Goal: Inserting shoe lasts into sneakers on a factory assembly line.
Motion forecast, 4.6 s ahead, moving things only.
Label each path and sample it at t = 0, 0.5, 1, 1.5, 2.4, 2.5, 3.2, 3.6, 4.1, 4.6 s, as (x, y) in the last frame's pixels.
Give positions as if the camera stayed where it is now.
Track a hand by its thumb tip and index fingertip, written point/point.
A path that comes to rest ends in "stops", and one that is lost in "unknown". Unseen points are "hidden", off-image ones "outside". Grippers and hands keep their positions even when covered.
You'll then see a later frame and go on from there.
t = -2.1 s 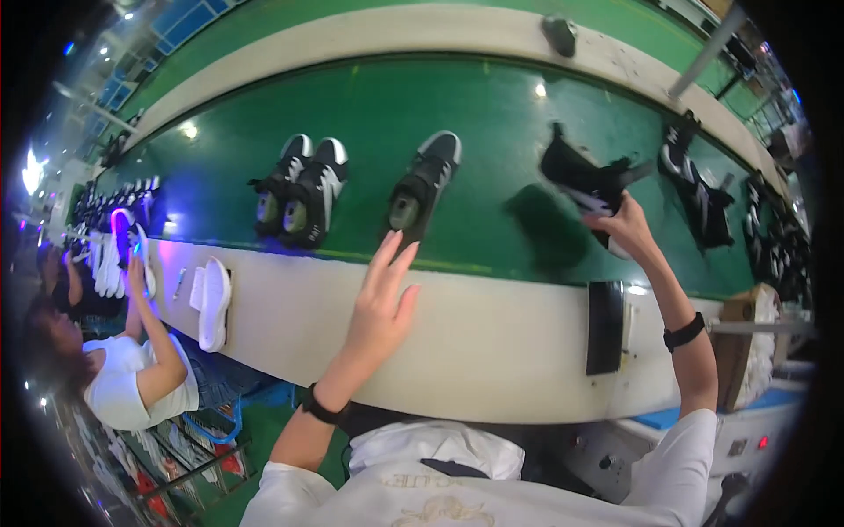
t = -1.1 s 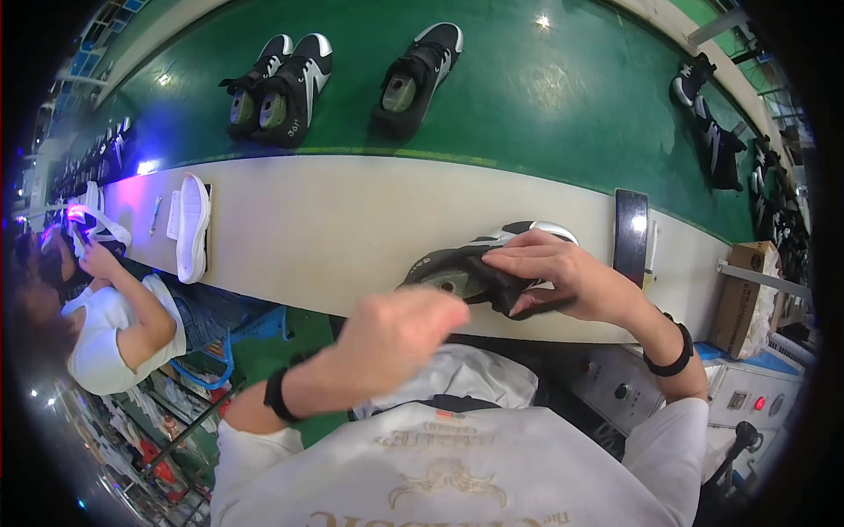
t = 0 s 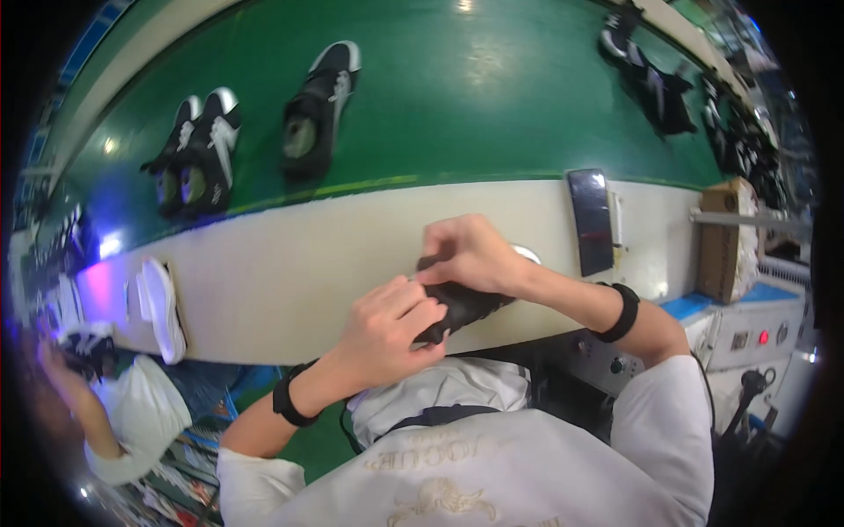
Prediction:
black and white strap sneaker: (464, 298) (451, 241) (445, 62) (434, 85) stops
black and white strap sneaker: (659, 95) (659, 95) (644, 88) (633, 103) (442, 272) (443, 270) (447, 289) (431, 290) (449, 279) (454, 256)
left hand: (435, 331)/(435, 315) (434, 284)/(426, 267) (466, 70)/(454, 56) (436, 216)/(430, 171) (448, 340)/(413, 265) (449, 339)/(414, 265) (428, 304)/(433, 262) (421, 347)/(422, 326) (441, 346)/(438, 322) (439, 274)/(416, 252)
right hand: (422, 281)/(434, 268) (507, 134)/(511, 112) (657, 109)/(675, 116) (631, 105)/(640, 120) (424, 333)/(415, 301) (422, 329)/(416, 299) (451, 314)/(445, 283) (477, 325)/(436, 273) (464, 306)/(441, 272) (477, 213)/(463, 195)

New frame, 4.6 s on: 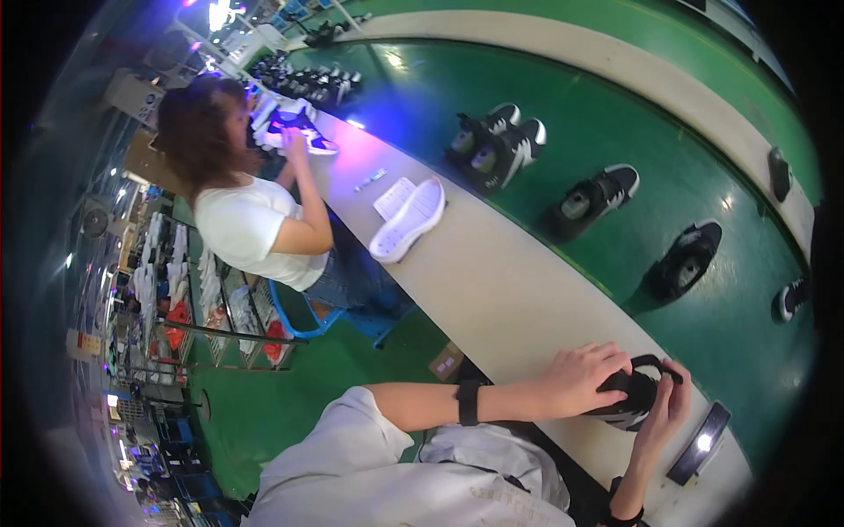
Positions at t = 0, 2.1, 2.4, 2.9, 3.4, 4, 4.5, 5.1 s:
black and white strap sneaker: (629, 394) (569, 191) stops
black and white strap sneaker: hidden hidden hidden hidden (779, 419) (761, 326) (756, 342) (626, 416)
left hand: (617, 396)/(620, 371) (564, 374)/(596, 337) (564, 375)/(593, 337) (577, 388)/(606, 347) (574, 383)/(603, 343) (577, 382)/(607, 344) (585, 381)/(614, 345) (608, 414)/(634, 376)

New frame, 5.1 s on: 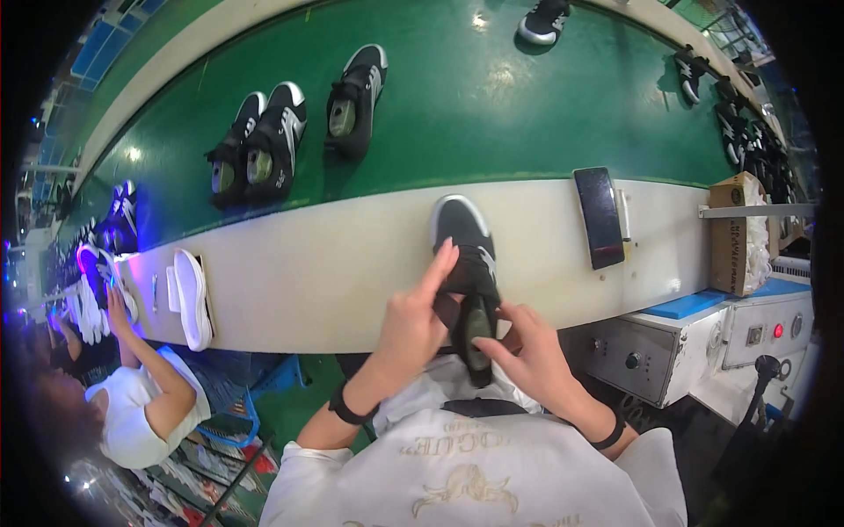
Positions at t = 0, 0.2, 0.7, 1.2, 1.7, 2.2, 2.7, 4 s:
black and white strap sneaker: (467, 279) (454, 292) (483, 257) (475, 262) (468, 253) (471, 255) (465, 255) (452, 259)
left hand: (458, 286)/(445, 235) (429, 275)/(425, 236) (436, 329)/(423, 271) (407, 287)/(412, 268) (375, 269)/(380, 270) (396, 334)/(408, 336) (427, 302)/(420, 273) (435, 301)/(435, 279)
right hand: (478, 339)/(499, 294) (467, 327)/(484, 273) (439, 284)/(430, 298) (433, 295)/(424, 276) (413, 294)/(413, 246) (427, 292)/(409, 255) (441, 293)/(430, 259) (476, 289)/(469, 252)

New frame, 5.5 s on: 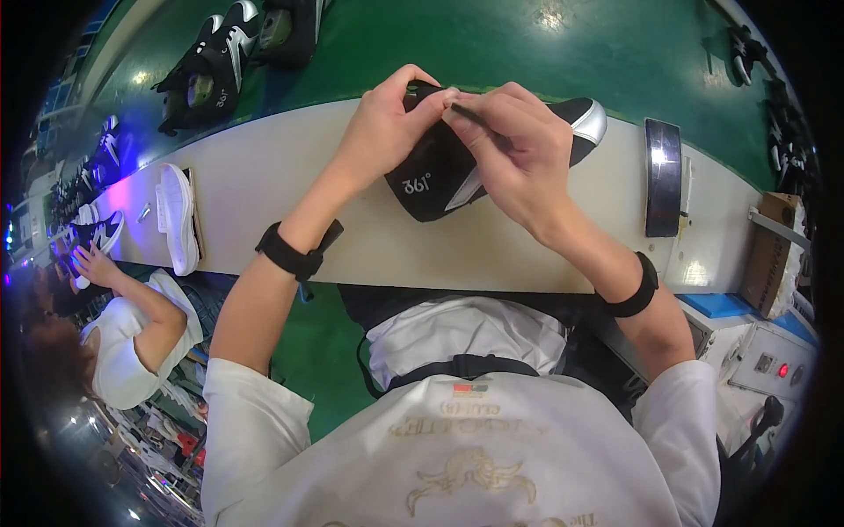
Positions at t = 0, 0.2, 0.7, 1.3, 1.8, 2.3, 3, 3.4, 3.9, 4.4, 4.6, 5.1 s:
black and white strap sneaker: (481, 155) (482, 150) (514, 227) (523, 225) (463, 164) (309, 4) stops
black and white strap sneaker: outside outside outside outside outside outside outside outside (561, 13) (486, 15) (456, 13) (441, 18)
left hand: (446, 98)/(433, 97) (452, 92)/(439, 99) (483, 281)/(482, 248) (483, 292)/(479, 263) (432, 252)/(411, 210) (327, 71)/(299, 31) (394, 186)/(379, 127) (398, 186)/(385, 127) (512, 69)/(487, 2) (444, 55)/(418, 20) (418, 57)/(387, 26) (436, 251)/(436, 176)
right hand: (452, 126)/(458, 115) (454, 195)/(451, 157) (544, 286)/(545, 253) (546, 295)/(549, 262) (498, 272)/(495, 216) (515, 62)/(521, 29) outside outside (639, 55)/(644, 16) (690, 83)/(697, 76) (689, 87)/(698, 86) (690, 78)/(708, 78)

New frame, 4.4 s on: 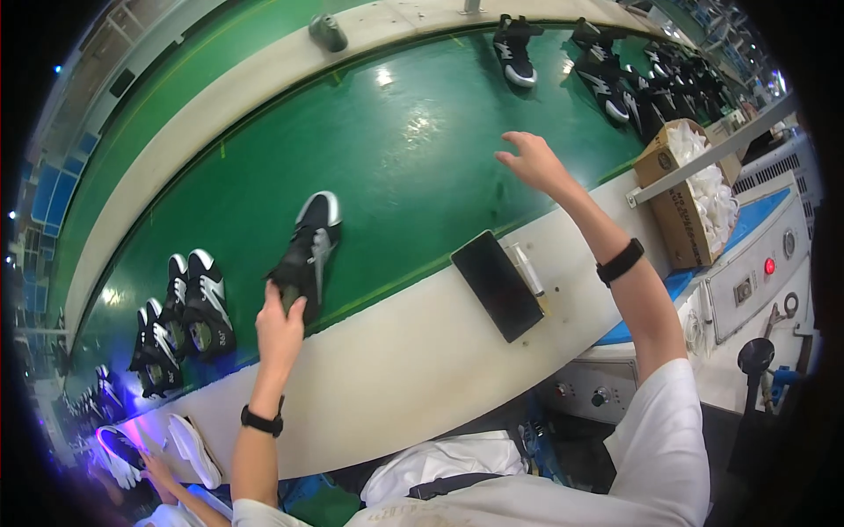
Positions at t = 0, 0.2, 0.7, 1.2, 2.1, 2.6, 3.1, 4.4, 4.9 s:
black and white strap sneaker: (306, 253) (287, 264) (282, 273) (282, 273) (264, 281) (262, 282) (258, 283) (273, 382) (273, 382)
black and white strap sneaker: (514, 51) (514, 51) (514, 51) (514, 51) (498, 53) (491, 103) (496, 103) (398, 389) (404, 375)
left hand: (299, 298)/(273, 277) (284, 310)/(257, 291) (368, 430)/(340, 383) (366, 436)/(338, 388) (271, 337)/(236, 320) (268, 331)/(234, 322) (265, 316)/(246, 302) (413, 446)/(371, 398) (424, 430)/(383, 385)
right hand: (496, 156)/(502, 137) (505, 152)/(516, 139) (509, 136)/(524, 117) (574, 116)/(601, 109) (484, 86)/(514, 76) (537, 120)/(552, 103) (460, 103)/(511, 113) (410, 416)/(390, 399) (380, 415)/(379, 425)

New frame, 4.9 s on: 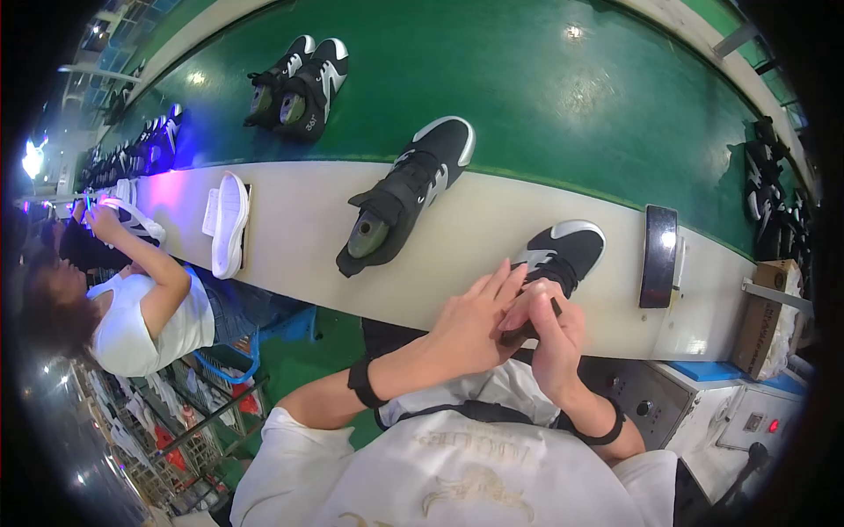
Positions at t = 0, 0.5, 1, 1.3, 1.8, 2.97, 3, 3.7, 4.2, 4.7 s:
black and white strap sneaker: (406, 194) (406, 194) (406, 194) (406, 194) (406, 194) (335, 210) (335, 211) (331, 206) (393, 65) (365, 71)
black and white strap sneaker: (551, 270) (538, 284) (514, 282) (538, 279) (550, 278) (410, 230) stops
black and white strap sneaker: hidden hidden hidden hidden hidden (778, 229) (778, 229) (744, 227) (763, 208) (572, 250)
left hand: (521, 337)/(520, 267) (509, 293)/(525, 267) (504, 343)/(503, 338) (506, 329)/(507, 318) (521, 305)/(523, 280) (316, 279)/(301, 234) (315, 278)/(301, 234) (321, 266)/(303, 223) (395, 83)/(379, 55) (581, 327)/(558, 255)
right hand: (534, 292)/(513, 302) (547, 327)/(539, 277) (536, 319)/(529, 260) (537, 304)/(527, 259) (577, 291)/(575, 282) (621, 127)/(623, 118) (676, 125)/(679, 120) (749, 214)/(755, 228) (775, 207)/(767, 211) (599, 295)/(606, 272)

